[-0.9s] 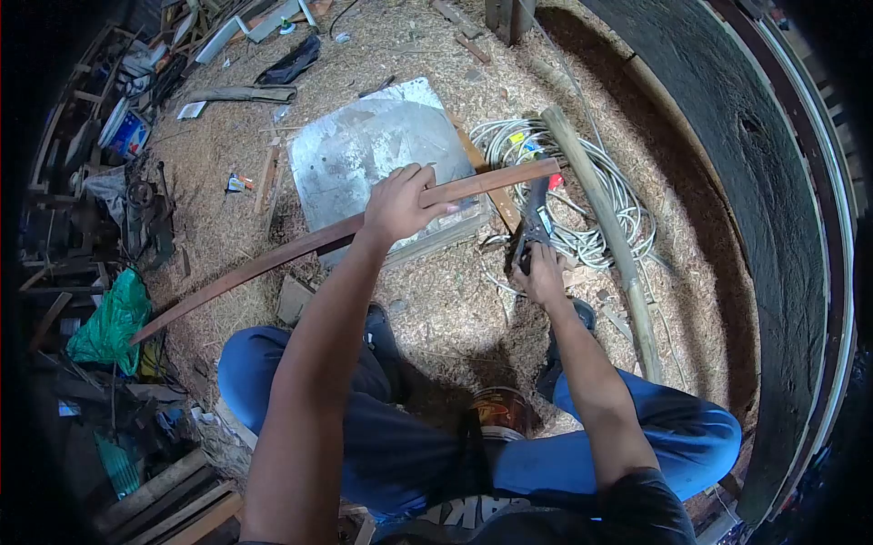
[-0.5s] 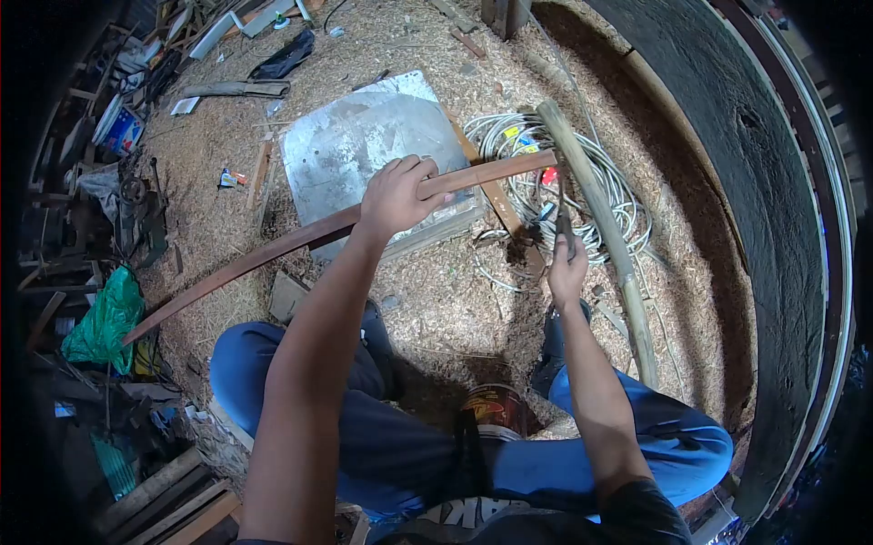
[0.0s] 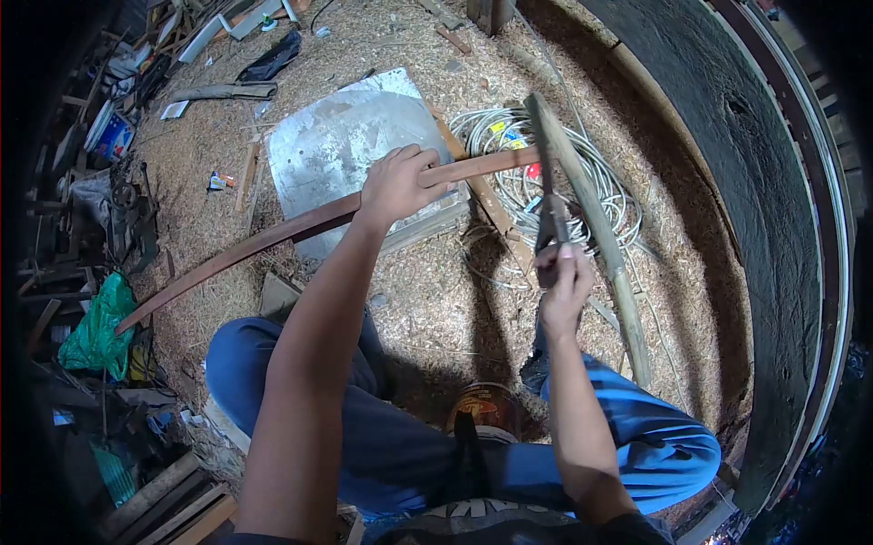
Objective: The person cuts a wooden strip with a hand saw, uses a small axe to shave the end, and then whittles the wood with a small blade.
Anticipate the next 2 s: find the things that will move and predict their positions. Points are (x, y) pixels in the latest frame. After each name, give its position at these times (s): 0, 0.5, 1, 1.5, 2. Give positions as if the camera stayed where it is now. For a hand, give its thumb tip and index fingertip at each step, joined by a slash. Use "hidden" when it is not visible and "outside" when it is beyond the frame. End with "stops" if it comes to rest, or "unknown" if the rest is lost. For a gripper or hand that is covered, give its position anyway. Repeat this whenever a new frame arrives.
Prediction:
hand saw: (550, 198) (476, 216) (476, 217) (470, 214) (470, 214)
left hand: (448, 183)/(432, 165) (434, 170)/(429, 166) (435, 169)/(428, 165) (442, 169)/(430, 165) (447, 177)/(440, 164)
right hand: (567, 242)/(550, 258) (508, 271)/(501, 295) (507, 272)/(500, 294) (491, 276)/(494, 294) (490, 276)/(493, 296)

